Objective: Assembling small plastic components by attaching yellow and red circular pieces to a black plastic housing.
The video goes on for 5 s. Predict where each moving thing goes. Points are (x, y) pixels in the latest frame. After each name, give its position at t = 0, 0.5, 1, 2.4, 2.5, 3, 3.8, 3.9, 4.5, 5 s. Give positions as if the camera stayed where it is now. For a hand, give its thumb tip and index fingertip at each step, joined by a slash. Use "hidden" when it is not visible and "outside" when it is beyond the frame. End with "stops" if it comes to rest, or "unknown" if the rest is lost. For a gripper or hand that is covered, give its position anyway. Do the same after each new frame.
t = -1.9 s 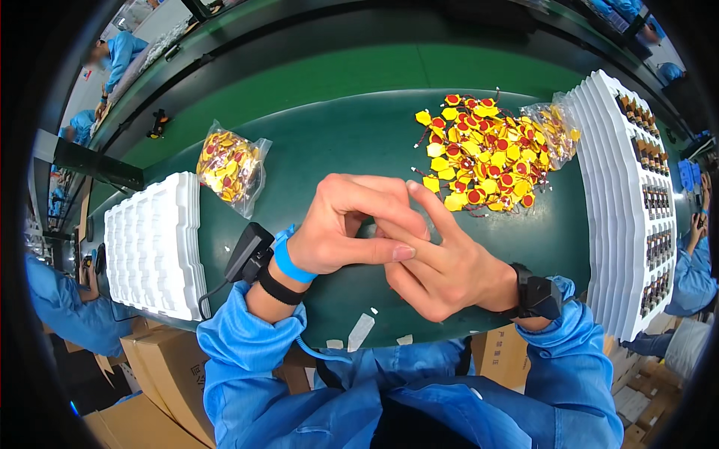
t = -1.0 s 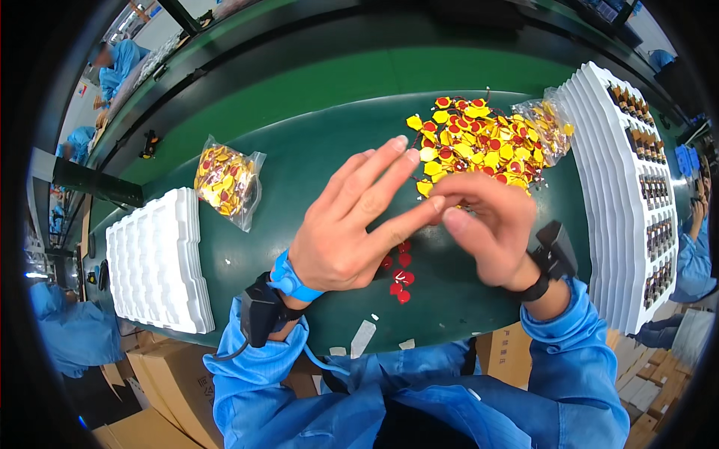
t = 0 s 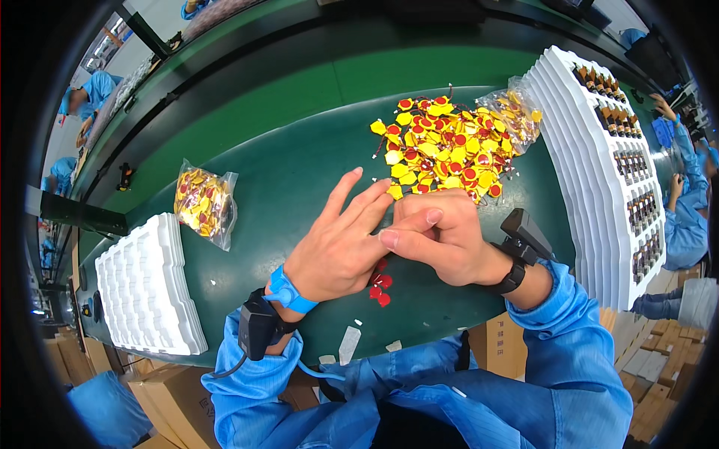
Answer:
left hand: (376, 253)/(395, 227) (383, 253)/(395, 240) (396, 249)/(404, 228) (397, 230)/(413, 191) (391, 228)/(409, 191) (358, 238)/(379, 202) (332, 191)/(340, 189) (339, 188)/(342, 200) (328, 208)/(305, 227) (336, 203)/(312, 225)
right hand: (386, 238)/(417, 243) (389, 236)/(431, 239) (410, 209)/(429, 222) (429, 166)/(430, 174) (420, 169)/(423, 176) (386, 195)/(392, 199) (418, 164)/(412, 160) (415, 179)/(407, 167) (390, 181)/(386, 170) (390, 190)/(377, 167)

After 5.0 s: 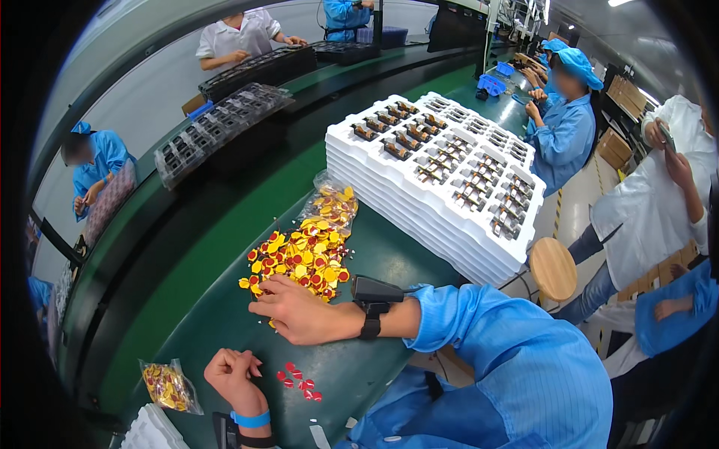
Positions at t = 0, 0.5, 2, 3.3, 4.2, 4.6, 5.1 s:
left hand: (246, 350)/(240, 372) (251, 351)/(243, 372) (254, 351)/(245, 372) (265, 345)/(265, 367) (259, 350)/(258, 349) (243, 347)/(254, 354) (241, 345)/(248, 352)
right hand: (277, 321)/(258, 311) (279, 311)/(258, 299) (265, 306)/(264, 299) (261, 335)/(259, 329) (260, 338)/(277, 352) (260, 343)/(268, 352) (262, 345)/(264, 344)

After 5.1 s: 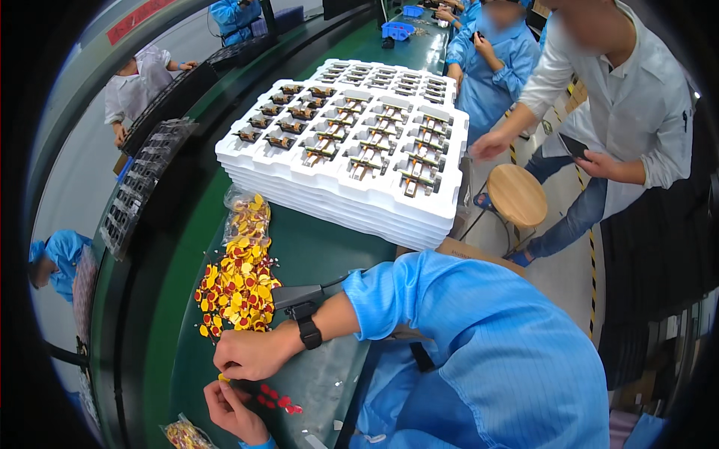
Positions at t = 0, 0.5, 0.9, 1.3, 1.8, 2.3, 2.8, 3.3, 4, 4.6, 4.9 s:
small yellow disc with wire lead: (225, 377) (215, 377) (216, 380) (203, 360) (208, 348) (215, 383) stops
left hand: (220, 382)/(229, 385) (214, 382)/(222, 382) (209, 384)/(218, 385) (216, 382)/(224, 382) (230, 379)/(236, 377) (217, 390)/(219, 377) stops
right hand: (233, 377)/(235, 374) (229, 376)/(229, 374) (233, 385)/(236, 377) (211, 359)/(225, 363) (215, 340)/(222, 351) (224, 377)/(233, 382) (224, 373)/(232, 377) stops

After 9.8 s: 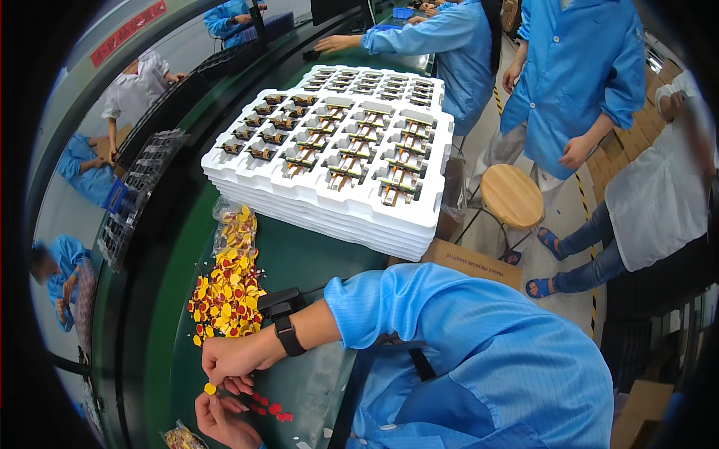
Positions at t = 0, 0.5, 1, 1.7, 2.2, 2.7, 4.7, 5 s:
small yellow disc with wire lead: (210, 388) (209, 390) (207, 393) (208, 393) (210, 394) (200, 379) (179, 314) (179, 318)
left hand: (208, 397)/(210, 389) (206, 398)/(210, 390) (206, 399)/(210, 392) (209, 399)/(212, 391) (211, 399)/(212, 394) (218, 395)/(223, 395) (265, 412)/(261, 415) (264, 413)/(257, 415)
right hand: (218, 384)/(227, 387) (216, 386)/(227, 390) (217, 391)/(228, 393) (216, 391)/(228, 393) (217, 391)/(228, 393) (206, 377)/(217, 382) (184, 310)/(194, 321) (184, 314)/(194, 324)

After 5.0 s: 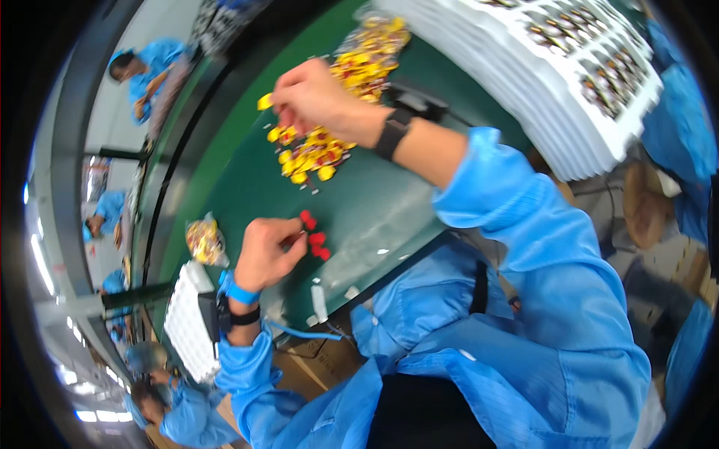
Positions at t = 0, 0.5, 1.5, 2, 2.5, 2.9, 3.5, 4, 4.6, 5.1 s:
small yellow disc with wire lead: (265, 102) (258, 106) (260, 126) (261, 138) (258, 145) (266, 160) hidden hidden (295, 182) (275, 196)
left hand: (303, 239)/(295, 238) (286, 243)/(276, 245) (226, 188)/(236, 192) (252, 201)/(244, 223) (254, 211)/(243, 221) (261, 210)/(254, 217) (284, 184)/(281, 202) (280, 180)/(280, 199) (299, 197)/(289, 175) (283, 203)/(275, 189)
right hand: (273, 100)/(280, 114) (268, 106)/(272, 120) (269, 126)/(283, 139) (269, 139)/(283, 151) (268, 144)/(280, 156) (273, 157)/(279, 164) (300, 130)/(303, 133) (299, 125)/(302, 130) (296, 175)/(302, 182) (276, 191)/(291, 198)

